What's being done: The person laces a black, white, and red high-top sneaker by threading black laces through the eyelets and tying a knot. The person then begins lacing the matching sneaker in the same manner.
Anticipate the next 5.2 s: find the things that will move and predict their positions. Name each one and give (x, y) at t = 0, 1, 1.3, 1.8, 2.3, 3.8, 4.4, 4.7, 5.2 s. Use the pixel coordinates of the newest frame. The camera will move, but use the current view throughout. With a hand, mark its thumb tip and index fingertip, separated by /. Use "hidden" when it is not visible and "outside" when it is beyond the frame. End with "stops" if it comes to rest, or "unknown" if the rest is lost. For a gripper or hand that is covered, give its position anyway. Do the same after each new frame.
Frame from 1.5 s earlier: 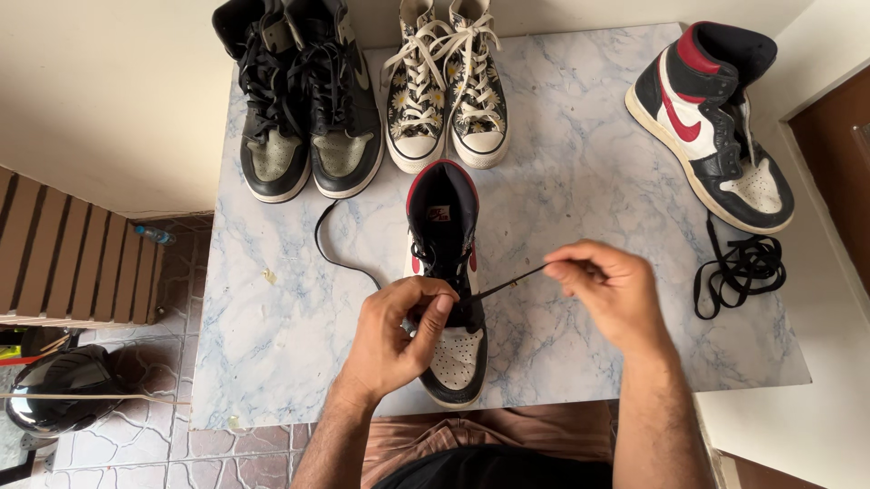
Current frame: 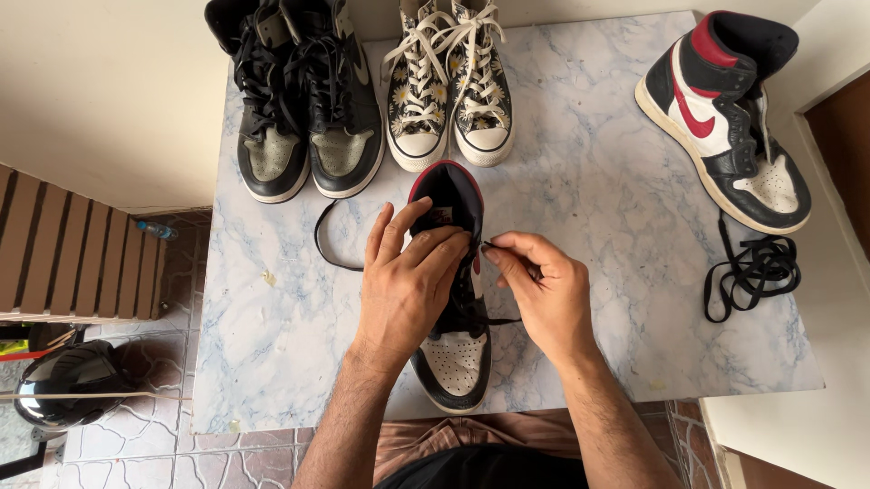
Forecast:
black shoelace: (465, 288) (464, 288) (456, 289) (448, 282) (445, 282) (444, 290) (462, 286) (461, 275) (456, 286)
left hand: (460, 255)/(463, 236) (460, 253)/(464, 228) (450, 254)/(455, 230) (399, 229)/(405, 226) (419, 270)/(405, 274) (426, 257)/(427, 229) (430, 263)/(442, 236) (383, 265)/(384, 213) (459, 327)/(451, 319)
right hand: (494, 254)/(493, 239) (491, 245)/(504, 222) (470, 265)/(469, 216) (477, 259)/(476, 210) (474, 260)/(480, 209) (474, 265)/(463, 247) (498, 251)/(487, 242) (581, 257)/(556, 256) (517, 280)/(499, 267)

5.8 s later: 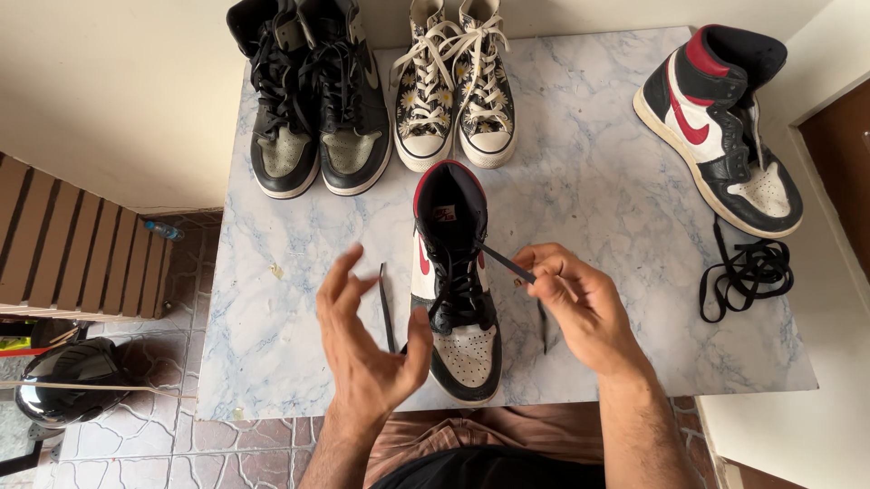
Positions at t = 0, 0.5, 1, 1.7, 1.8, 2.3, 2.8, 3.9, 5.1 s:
black shoelace: (461, 280) (472, 306) (487, 282) (465, 285) (464, 285) (469, 282) (472, 281) (474, 278) (498, 245)
left hand: (408, 313)/(369, 282) (454, 317)/(455, 307) (495, 302)/(494, 263) (448, 239)/(455, 218) (450, 236)/(447, 223) (458, 244)/(453, 233) (469, 240)/(467, 231) (459, 242)/(469, 202) (472, 249)/(459, 230)
right hand: (538, 281)/(530, 295) (513, 333)/(501, 318) (509, 295)/(496, 276) (477, 254)/(483, 217) (473, 251)/(480, 215) (482, 251)/(486, 226) (489, 252)/(488, 230) (489, 242)/(485, 227) (537, 262)/(530, 261)

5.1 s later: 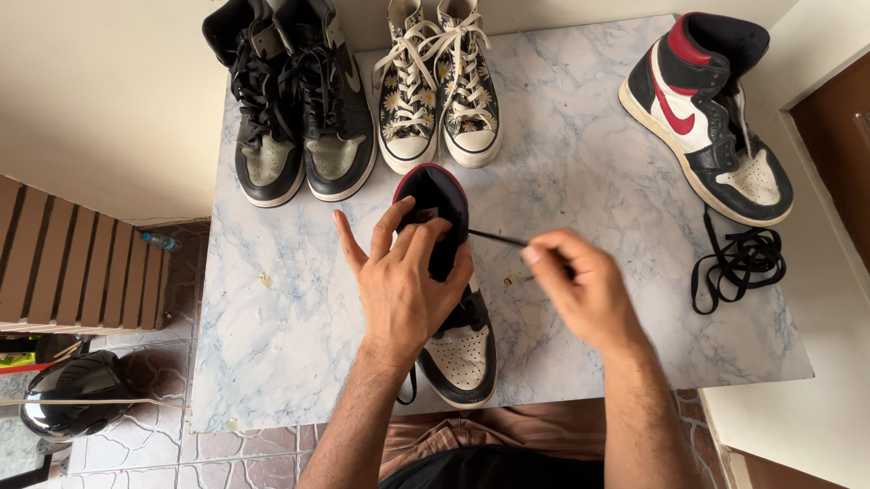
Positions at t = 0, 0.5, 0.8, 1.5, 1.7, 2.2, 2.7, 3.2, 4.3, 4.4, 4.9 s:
black, white and red high-top sneaker: (453, 292) (442, 282) (442, 282) (442, 282) (442, 282) (442, 282) (438, 282) (426, 281) stops
black shoelace: (483, 242) (454, 278) (442, 281) (447, 280) (459, 288) (452, 287) (440, 278) (432, 282) (436, 278) (437, 277) (443, 273)
left hand: (458, 247)/(444, 228) (443, 271)/(385, 213) (428, 288)/(400, 246) (424, 293)/(426, 287) (450, 302)/(454, 304) (424, 273)/(397, 296) (408, 248)/(397, 233) (404, 249)/(396, 234) (359, 245)/(367, 242) (361, 241)/(371, 240) (356, 276)/(354, 270)
right hand: (525, 257)/(519, 256) (543, 237)/(544, 225) (494, 260)/(487, 252) (510, 260)/(497, 258) (553, 236)/(546, 216) (603, 212)/(604, 183) (455, 255)/(450, 237) (430, 247)/(431, 230) (474, 244)/(467, 221) (470, 251)/(463, 242) (501, 236)/(485, 236)

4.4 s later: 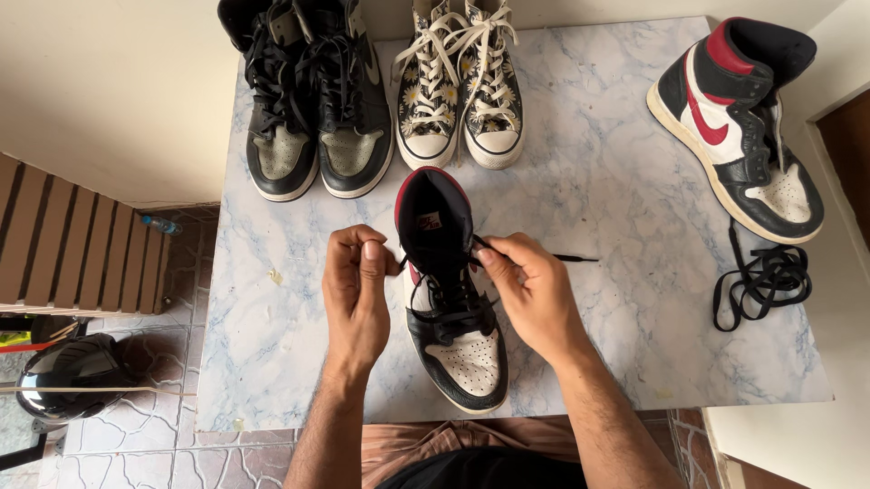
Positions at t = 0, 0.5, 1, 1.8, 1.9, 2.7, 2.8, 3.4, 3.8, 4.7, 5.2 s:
black shoelace: (449, 283) (455, 278) (453, 274) (450, 275) (452, 277) (461, 272) (462, 271) stops
left hand: (373, 242)/(383, 241) (365, 276)/(363, 270) (216, 275)/(234, 297) (392, 248)/(404, 253) (417, 267)/(420, 271) (474, 288)/(469, 285) (470, 286)/(469, 285) (466, 285)/(467, 277) (469, 284)/(468, 299) (455, 277)/(460, 276) (424, 263)/(423, 271)
right hand: (484, 257)/(477, 246) (518, 243)/(500, 242) (525, 246)/(513, 243) (524, 238)/(504, 241) (511, 257)/(495, 250) (469, 298)/(475, 282) (474, 300)/(479, 278) (509, 273)/(515, 262) (495, 281)/(487, 269) (475, 290)/(469, 259) (598, 246)/(594, 276)

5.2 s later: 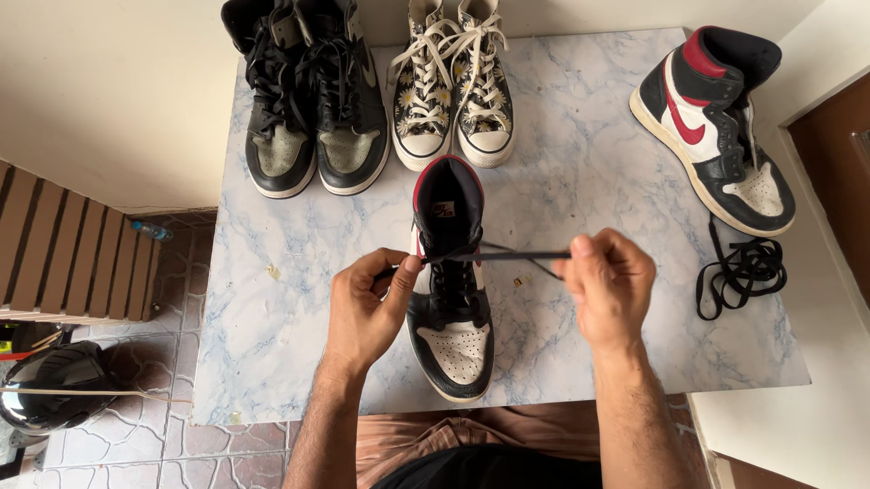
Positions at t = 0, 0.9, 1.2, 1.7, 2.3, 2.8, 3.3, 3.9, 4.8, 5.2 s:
left hand: (417, 258)/(416, 267) (433, 261)/(425, 257) (411, 256)/(406, 262) (399, 250)/(415, 262) (444, 262)/(430, 240) (455, 271)/(460, 255) (442, 268)/(443, 260) (453, 283)/(452, 271) (400, 255)/(401, 251) (423, 264)/(410, 249)
right hand: (583, 240)/(580, 268) (478, 261)/(484, 247) (499, 251)/(500, 252) (529, 254)/(512, 247) (471, 266)/(467, 259) (467, 263)/(475, 234) (472, 279)/(459, 267) (467, 271)/(469, 259) (505, 239)/(506, 227) (501, 244)/(495, 230)

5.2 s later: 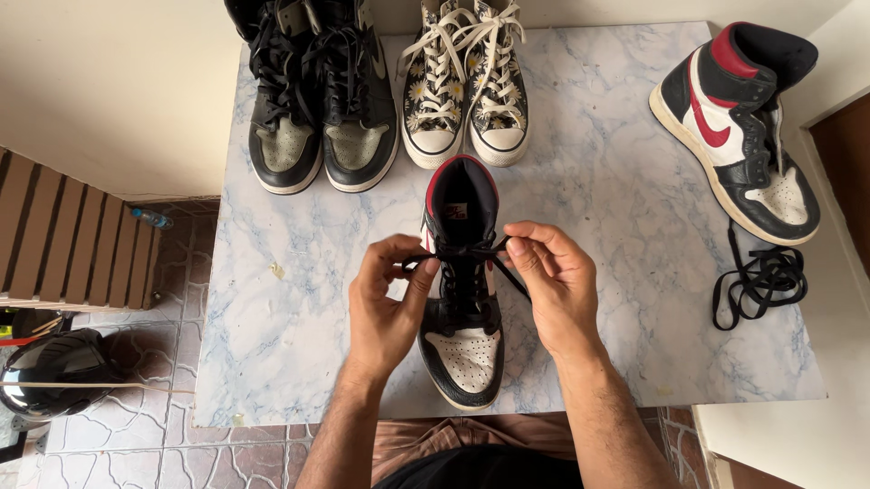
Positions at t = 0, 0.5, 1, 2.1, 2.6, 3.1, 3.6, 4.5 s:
black, white and red high-top sneaker: (461, 283) (461, 283) (461, 283) (469, 271) (493, 263) (483, 255) (469, 233) (518, 251)
black shoelace: (462, 264) (459, 261) (458, 262) (468, 251) (485, 214) (474, 213) (432, 208) (521, 239)
left hand: (433, 263)/(420, 248) (386, 253)/(386, 229) (386, 244)/(394, 235) (429, 303)/(413, 244) (421, 294)/(419, 231) (414, 274)/(425, 223) (421, 294)/(441, 223) (462, 311)/(443, 213)
right hand: (515, 245)/(508, 230) (520, 243)/(516, 228) (512, 253)/(510, 234) (483, 308)/(501, 242) (546, 264)/(506, 240) (511, 298)/(514, 236) (485, 334)/(505, 261) (539, 266)/(525, 222)

